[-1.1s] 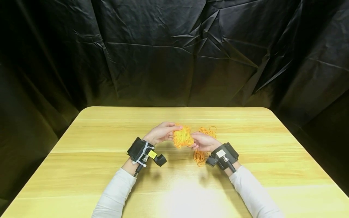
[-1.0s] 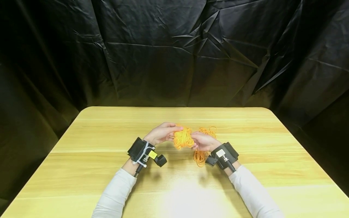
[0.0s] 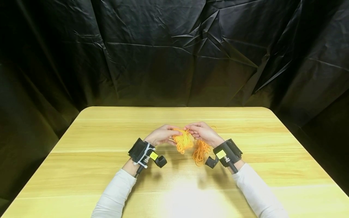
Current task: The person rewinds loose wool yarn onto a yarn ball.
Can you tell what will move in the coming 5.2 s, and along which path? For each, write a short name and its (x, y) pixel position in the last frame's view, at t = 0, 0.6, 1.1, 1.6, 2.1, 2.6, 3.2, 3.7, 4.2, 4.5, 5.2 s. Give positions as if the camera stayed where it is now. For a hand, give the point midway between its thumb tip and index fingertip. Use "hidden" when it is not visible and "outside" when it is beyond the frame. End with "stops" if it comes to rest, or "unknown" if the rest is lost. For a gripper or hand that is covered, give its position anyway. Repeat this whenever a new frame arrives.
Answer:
orange yarn ball: (183, 140) (181, 130) (183, 129) (184, 129) (180, 121) (179, 123) (186, 130) (188, 128) (184, 120) (183, 121) (186, 129)
left hand: (179, 134) (174, 126) (175, 125) (175, 125) (170, 120) (172, 120) (180, 127) (180, 128) (175, 120) (175, 121) (178, 127)
right hand: (181, 129) (183, 127) (186, 125) (188, 127) (177, 135) (178, 131) (185, 112) (189, 116) (180, 133) (178, 137) (184, 119)

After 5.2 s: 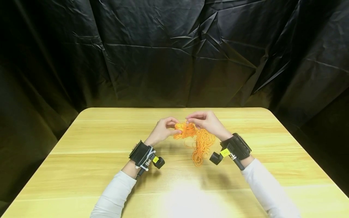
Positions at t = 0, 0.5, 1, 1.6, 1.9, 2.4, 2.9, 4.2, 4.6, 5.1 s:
orange yarn ball: (185, 130) (187, 131) (188, 124) (183, 123) (182, 126) (186, 132) (187, 133) (181, 125) (184, 129) (189, 132)
right hand: (184, 120) (189, 111) (187, 131) (179, 145) (181, 142) (185, 123) (191, 115) (180, 139) (187, 125) (187, 119)

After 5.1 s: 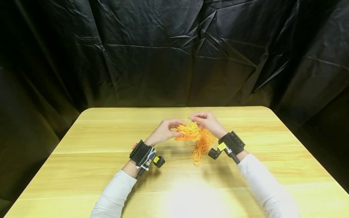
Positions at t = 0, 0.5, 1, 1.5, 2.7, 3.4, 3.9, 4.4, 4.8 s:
orange yarn ball: (189, 131) (188, 126) (183, 121) (182, 125) (184, 121) (182, 124) (185, 131) (188, 129) (188, 124)
left hand: (181, 130) (180, 125) (175, 121) (176, 124) (175, 120) (176, 123) (178, 130) (179, 128) (178, 123)
right hand: (187, 118) (182, 131) (177, 134) (184, 120) (182, 131) (180, 135) (183, 121) (185, 120) (181, 131)

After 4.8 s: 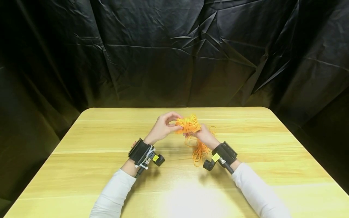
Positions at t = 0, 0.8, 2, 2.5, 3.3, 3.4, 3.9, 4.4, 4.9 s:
orange yarn ball: (188, 125) (182, 122) (188, 126) (183, 120) (183, 130) (184, 131) (187, 132) (182, 120) (179, 122)
left hand: (179, 124) (174, 122) (179, 125) (174, 120) (176, 129) (177, 130) (179, 131) (173, 121) (172, 122)
right hand: (182, 131) (178, 137) (187, 128) (177, 136) (183, 118) (185, 115) (188, 124) (177, 139) (178, 133)

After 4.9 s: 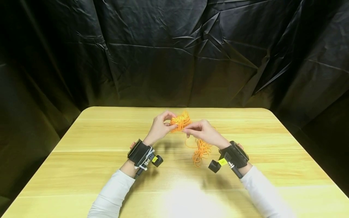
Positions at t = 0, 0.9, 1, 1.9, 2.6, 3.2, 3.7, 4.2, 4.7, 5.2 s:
orange yarn ball: (181, 122) (187, 133) (188, 133) (182, 119) (181, 122) (180, 126) (182, 131) (185, 133) (186, 132) (186, 129)
left hand: (173, 122) (180, 131) (181, 132) (173, 122) (173, 124) (178, 125) (180, 129) (181, 133) (180, 132) (179, 129)
right hand: (180, 133) (190, 107) (190, 108) (180, 133) (182, 132) (182, 128) (181, 126) (181, 123) (183, 118) (186, 126)

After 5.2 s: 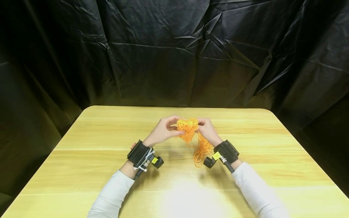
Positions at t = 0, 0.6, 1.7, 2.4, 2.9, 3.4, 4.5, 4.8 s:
orange yarn ball: (188, 129) (180, 117) (184, 126) (188, 130) (183, 122) (183, 123) (188, 130) (187, 127)
left hand: (181, 128) (174, 117) (178, 126) (181, 130) (177, 122) (177, 125) (181, 129) (180, 125)
right hand: (188, 126) (176, 134) (183, 113) (186, 121) (176, 140) (177, 138) (187, 125) (184, 135)

